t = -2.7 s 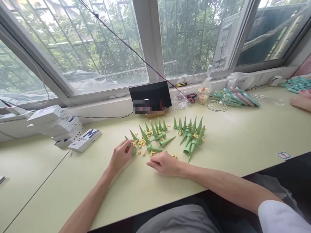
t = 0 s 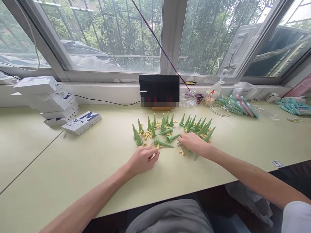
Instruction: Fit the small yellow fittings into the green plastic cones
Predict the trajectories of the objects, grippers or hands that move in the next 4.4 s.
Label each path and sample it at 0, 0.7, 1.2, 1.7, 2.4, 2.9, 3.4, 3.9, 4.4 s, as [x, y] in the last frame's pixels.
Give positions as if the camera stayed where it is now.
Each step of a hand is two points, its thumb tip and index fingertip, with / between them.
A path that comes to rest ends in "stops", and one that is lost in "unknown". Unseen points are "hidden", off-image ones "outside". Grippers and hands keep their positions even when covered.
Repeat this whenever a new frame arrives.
green plastic cone: [194, 146] [194, 146] [194, 146] [194, 146] [194, 146] [193, 148] [184, 153] [169, 151] [169, 151]
green plastic cone: [196, 157] [196, 157] [196, 157] [196, 157] [196, 157] [196, 157] [186, 152] [179, 148] [183, 150]
left hand: [158, 152]/[153, 159] [158, 152]/[152, 160] [158, 152]/[152, 160] [158, 152]/[151, 160] [158, 152]/[153, 160] [157, 152]/[151, 160] [158, 152]/[152, 160] [159, 154]/[157, 159] [161, 156]/[159, 159]
right hand: [189, 141]/[185, 145] [176, 137]/[177, 138] [183, 132]/[180, 129] [205, 125]/[203, 126] [204, 125]/[204, 128] [206, 145]/[196, 145] [194, 151]/[188, 154] [191, 140]/[183, 142] [192, 141]/[185, 143]

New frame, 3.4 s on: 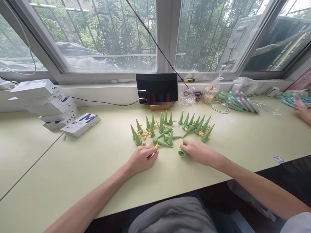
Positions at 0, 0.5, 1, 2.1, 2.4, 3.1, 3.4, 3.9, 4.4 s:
green plastic cone: [183, 152] [168, 150] stops
green plastic cone: [185, 149] [178, 147] [182, 149] [182, 152] stops
green plastic cone: [161, 142] [161, 142] [161, 142] [160, 141] [154, 139] [152, 132] [163, 117] [175, 125] [173, 127]
left hand: [157, 152]/[152, 159] [159, 153]/[157, 159] [161, 156]/[159, 159] [154, 147]/[157, 146] [151, 147]/[154, 148] [145, 142]/[147, 142] [147, 143]/[149, 139] [150, 144]/[154, 139] [153, 145]/[156, 139]
right hand: [194, 150]/[188, 153] [190, 139]/[183, 140] [192, 139]/[185, 142] [166, 143]/[166, 144] [164, 145]/[158, 144] [160, 139]/[155, 135] [170, 123]/[164, 119] [179, 128]/[177, 127] [177, 130]/[175, 129]

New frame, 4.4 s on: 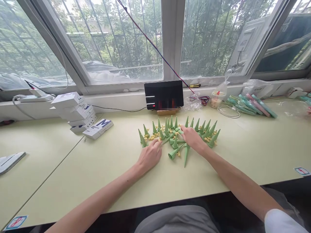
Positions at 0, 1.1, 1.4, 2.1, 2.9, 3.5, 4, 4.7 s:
green plastic cone: [179, 131] [177, 132] [176, 132] [176, 133] [176, 131] [175, 136] [174, 137] [173, 138]
left hand: [160, 148]/[163, 143] [163, 141]/[162, 137] [163, 141]/[162, 134] [162, 146]/[159, 136] [164, 149]/[165, 143] [160, 144]/[162, 147] [160, 144]/[161, 146] [162, 146]/[162, 144]
right hand: [183, 134]/[182, 133] [179, 133]/[180, 134] [180, 134]/[180, 136] [179, 135]/[180, 137] [180, 133]/[180, 135] [171, 138]/[174, 139] [171, 139]/[180, 144] [171, 141]/[179, 145]

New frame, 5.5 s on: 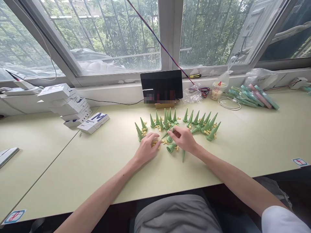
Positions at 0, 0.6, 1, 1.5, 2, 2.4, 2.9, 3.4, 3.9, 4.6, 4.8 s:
green plastic cone: [171, 131] [162, 139] [163, 139] [159, 133] [156, 134] [155, 133] [155, 133] [156, 132] [159, 134] stops
small yellow fitting: hidden hidden hidden [165, 143] [165, 143] [165, 142] [166, 140] [165, 135] [163, 138] stops
left hand: [160, 140]/[161, 138] [164, 144]/[164, 139] [165, 145]/[165, 142] [161, 140]/[160, 137] [160, 140]/[157, 138] [159, 138]/[159, 136] [159, 138]/[159, 136] [162, 138]/[162, 136] [165, 140]/[164, 139] stops
right hand: [169, 132]/[177, 138] [166, 134]/[166, 136] [167, 134]/[167, 136] [170, 131]/[169, 134] [168, 139]/[166, 141] [166, 142]/[165, 143] [167, 141]/[166, 140] [166, 136]/[163, 137] [166, 138]/[163, 139] [165, 139]/[164, 140] [164, 139]/[164, 141]

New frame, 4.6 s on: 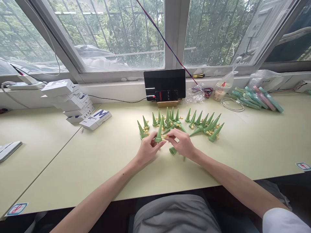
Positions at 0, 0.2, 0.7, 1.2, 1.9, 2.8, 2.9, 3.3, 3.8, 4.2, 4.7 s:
left hand: [165, 141]/[163, 137] [165, 141]/[164, 134] [166, 142]/[164, 134] [166, 142]/[165, 134] [160, 136]/[164, 133] [163, 139]/[165, 134] stops
right hand: [166, 137]/[166, 139] [166, 138]/[166, 140] [166, 138]/[167, 141] [167, 137]/[167, 142] [166, 135]/[165, 137] [168, 136]/[170, 144] [168, 136]/[170, 145] [168, 135]/[170, 143] [167, 137]/[166, 140] [167, 136]/[167, 141] [168, 135]/[169, 142]

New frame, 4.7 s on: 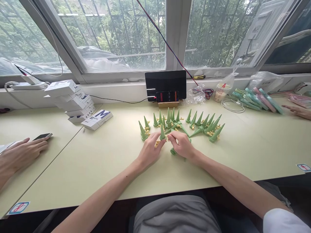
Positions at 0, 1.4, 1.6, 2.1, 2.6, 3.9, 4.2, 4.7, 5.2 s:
left hand: [164, 140]/[165, 136] [159, 134]/[157, 142] [160, 135]/[159, 143] [163, 137]/[160, 145] [164, 138]/[163, 144] [164, 139]/[168, 136] [163, 136]/[164, 139] [164, 139]/[168, 138] [164, 139]/[167, 137]

